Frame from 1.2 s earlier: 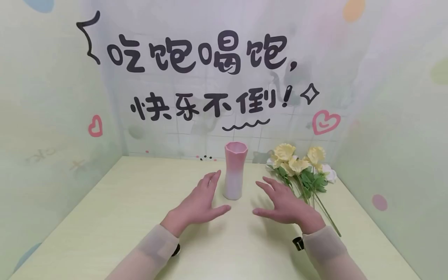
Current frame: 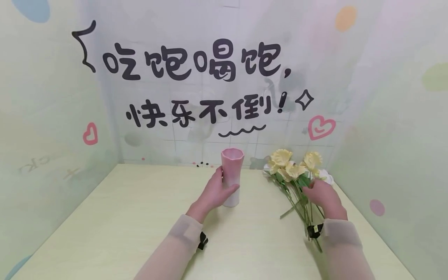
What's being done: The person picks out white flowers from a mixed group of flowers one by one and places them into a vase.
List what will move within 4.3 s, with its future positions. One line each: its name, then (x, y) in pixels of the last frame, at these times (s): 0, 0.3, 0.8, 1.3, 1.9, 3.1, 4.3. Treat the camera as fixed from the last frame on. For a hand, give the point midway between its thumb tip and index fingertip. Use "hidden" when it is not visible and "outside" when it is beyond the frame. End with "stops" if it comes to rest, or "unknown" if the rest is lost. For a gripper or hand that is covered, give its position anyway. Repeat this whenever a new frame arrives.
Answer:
pair of yellow flowers: (290, 174) (290, 174) (290, 174) (290, 173) (288, 170) (261, 169) (258, 184)
right hand: (300, 194) (298, 199) (296, 204) (297, 203) (299, 199) (268, 195) (282, 196)

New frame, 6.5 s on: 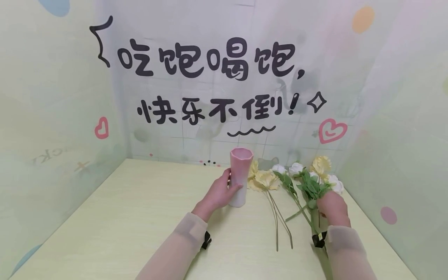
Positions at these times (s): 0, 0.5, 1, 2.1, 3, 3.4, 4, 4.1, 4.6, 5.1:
large white rose: (288, 184) (288, 184) (288, 184) (290, 187) (291, 161) (294, 153) (300, 149) (300, 149) (300, 145) (299, 137)

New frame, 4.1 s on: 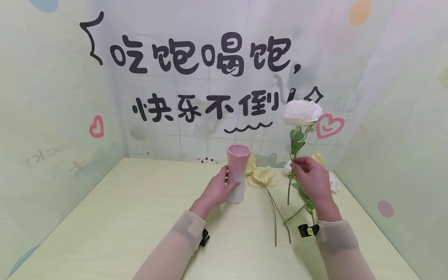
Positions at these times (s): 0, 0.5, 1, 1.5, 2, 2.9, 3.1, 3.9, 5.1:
large white rose: (296, 145) (296, 141) (294, 133) (297, 106) (314, 92) (265, 113) (253, 120) (233, 139) (233, 139)
right hand: (285, 163) (284, 161) (282, 156) (279, 132) (280, 116) (247, 135) (240, 143) (234, 151) (254, 175)

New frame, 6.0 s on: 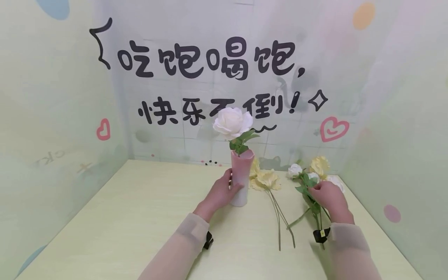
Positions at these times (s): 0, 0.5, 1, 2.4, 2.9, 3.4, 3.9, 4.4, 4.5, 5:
single yellow flower: (319, 173) (318, 171) (317, 169) (276, 178) stops
small white rose with broad leaves: (307, 187) (307, 187) (307, 187) (307, 187) (307, 187) (307, 187) (309, 188) (309, 187) (309, 185) (309, 173)

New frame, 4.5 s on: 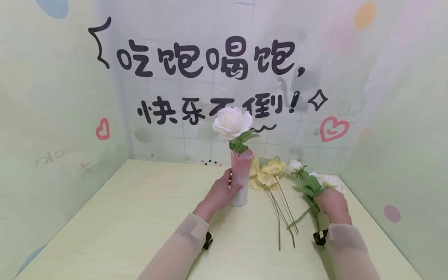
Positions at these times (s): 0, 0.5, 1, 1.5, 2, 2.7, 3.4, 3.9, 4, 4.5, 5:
small white rose with broad leaves: (309, 185) (309, 173) (307, 159) (307, 150) (304, 146) (312, 102) (269, 116) (254, 135) stops
right hand: (313, 202) (306, 189) (301, 176) (300, 167) (296, 165) (287, 125) (252, 137) (250, 155) (254, 158) (271, 172) (286, 173)

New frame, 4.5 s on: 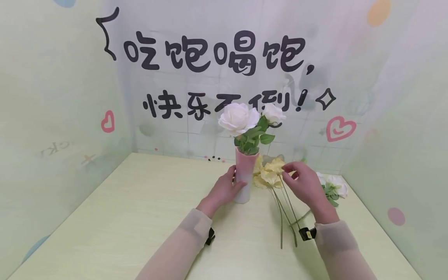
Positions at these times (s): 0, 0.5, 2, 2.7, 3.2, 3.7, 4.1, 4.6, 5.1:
small white rose: (332, 194) (332, 194) (331, 193) (326, 186) (322, 170) (316, 158) (314, 154) (311, 147) (310, 143)
right hand: (276, 171) (292, 173) (313, 204) (311, 197) (310, 181) (305, 171) (303, 167) (301, 163) (299, 160)

